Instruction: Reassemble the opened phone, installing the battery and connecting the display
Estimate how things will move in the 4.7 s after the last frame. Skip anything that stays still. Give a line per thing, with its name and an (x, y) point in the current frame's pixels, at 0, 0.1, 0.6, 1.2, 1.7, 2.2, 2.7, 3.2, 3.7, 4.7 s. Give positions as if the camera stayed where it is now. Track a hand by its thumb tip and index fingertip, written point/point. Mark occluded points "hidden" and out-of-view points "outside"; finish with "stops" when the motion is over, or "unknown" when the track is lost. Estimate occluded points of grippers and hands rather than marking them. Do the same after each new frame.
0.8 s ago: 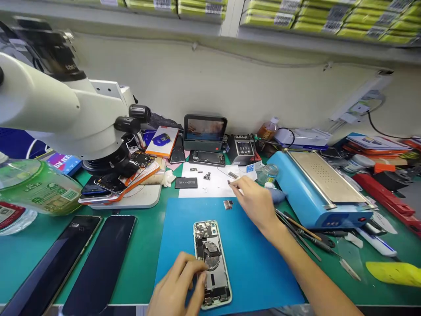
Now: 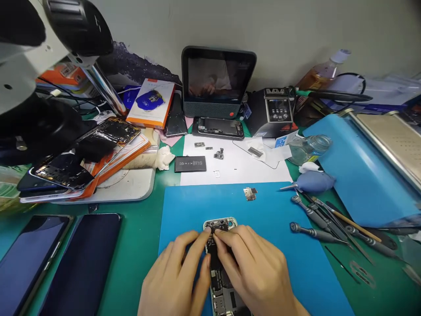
right hand: (219, 238)/(216, 237) (220, 238)/(215, 233) (220, 239)/(216, 229) (223, 238)/(216, 230) (220, 235)/(215, 227) (224, 241)/(220, 224) (229, 253)/(218, 248) (227, 253)/(216, 247) (224, 250)/(212, 244) (227, 252)/(214, 248)

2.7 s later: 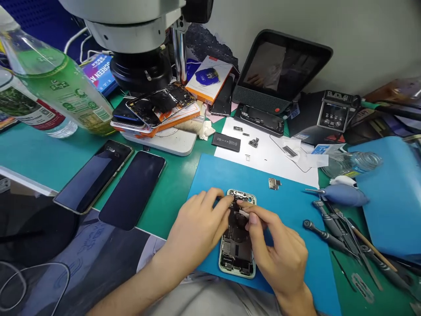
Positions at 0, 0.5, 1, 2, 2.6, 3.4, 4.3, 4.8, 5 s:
left hand: (225, 208)/(233, 198) (225, 207)/(232, 198) (224, 207)/(230, 202) (219, 208)/(234, 201) (222, 204)/(232, 198) (214, 201)/(222, 204) (214, 206)/(225, 204) (218, 214)/(230, 201) (218, 218)/(232, 200)
right hand: (252, 215)/(245, 208) (250, 215)/(243, 207) (249, 212)/(240, 204) (250, 214)/(241, 207) (249, 214)/(241, 205) (240, 219)/(231, 208) (245, 217)/(235, 209) (253, 225)/(243, 218) (257, 229)/(247, 220)

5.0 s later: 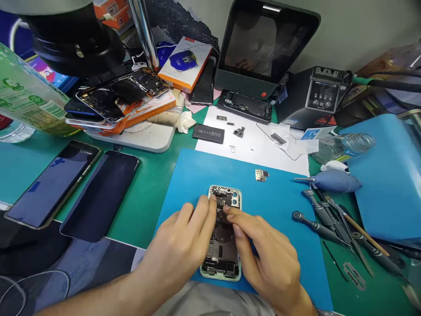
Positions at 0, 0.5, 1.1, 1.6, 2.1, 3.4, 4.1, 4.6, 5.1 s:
small flex-cable sensor module: (222, 198) (223, 198) (220, 198) (215, 197) (213, 197) (213, 197) (227, 202) stops
left hand: (198, 218)/(213, 197) (198, 207)/(213, 196) (197, 197)/(206, 197) (195, 198)/(204, 201) (193, 198)/(203, 203) (194, 201)/(204, 205) (203, 214)/(208, 210) unknown
right hand: (239, 227)/(228, 218) (236, 224)/(230, 212) (234, 224)/(222, 213) (233, 219)/(219, 207) (234, 216)/(218, 206) (231, 224)/(212, 207) (222, 233)/(218, 215) unknown

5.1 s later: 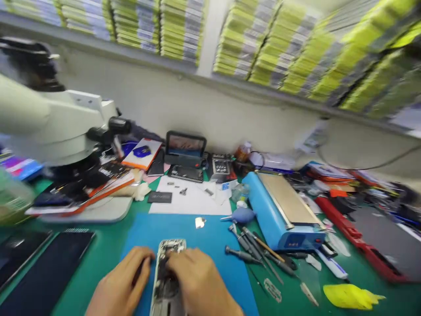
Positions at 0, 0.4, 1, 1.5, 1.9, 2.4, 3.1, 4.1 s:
right hand: (162, 273)/(166, 264) (176, 260)/(163, 255) (171, 260)/(160, 257) (164, 264)/(154, 259) (170, 264)/(160, 259) (188, 269)/(173, 260) (207, 265)/(198, 253) (198, 269)/(196, 260)

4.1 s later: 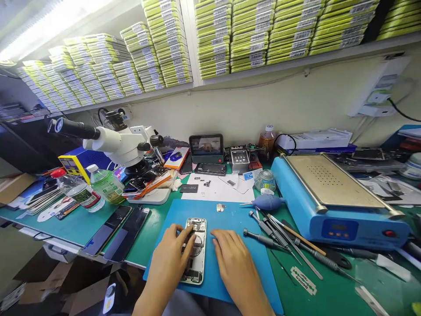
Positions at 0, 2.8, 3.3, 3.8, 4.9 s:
black rear camera module: (207, 183) (206, 186) (206, 188) (209, 224) (214, 216)
left hand: (188, 236)/(189, 227) (210, 188)/(206, 181) (207, 192)/(207, 187) (200, 226)/(208, 216) (174, 215)/(178, 215)

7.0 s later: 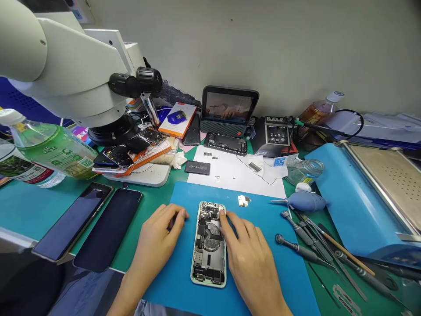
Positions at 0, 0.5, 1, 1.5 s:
opened phone chassis: (210, 244) (210, 244) (207, 238) (225, 248)
black rear camera module: (221, 212) (220, 214) (218, 215) (209, 224)
left hand: (184, 210)/(187, 220) (183, 209)/(185, 222) (169, 213)/(168, 228) (189, 254)/(198, 239)
right hand: (232, 231)/(221, 212) (228, 229)/(219, 210) (192, 265)/(217, 224) (245, 272)/(230, 233)

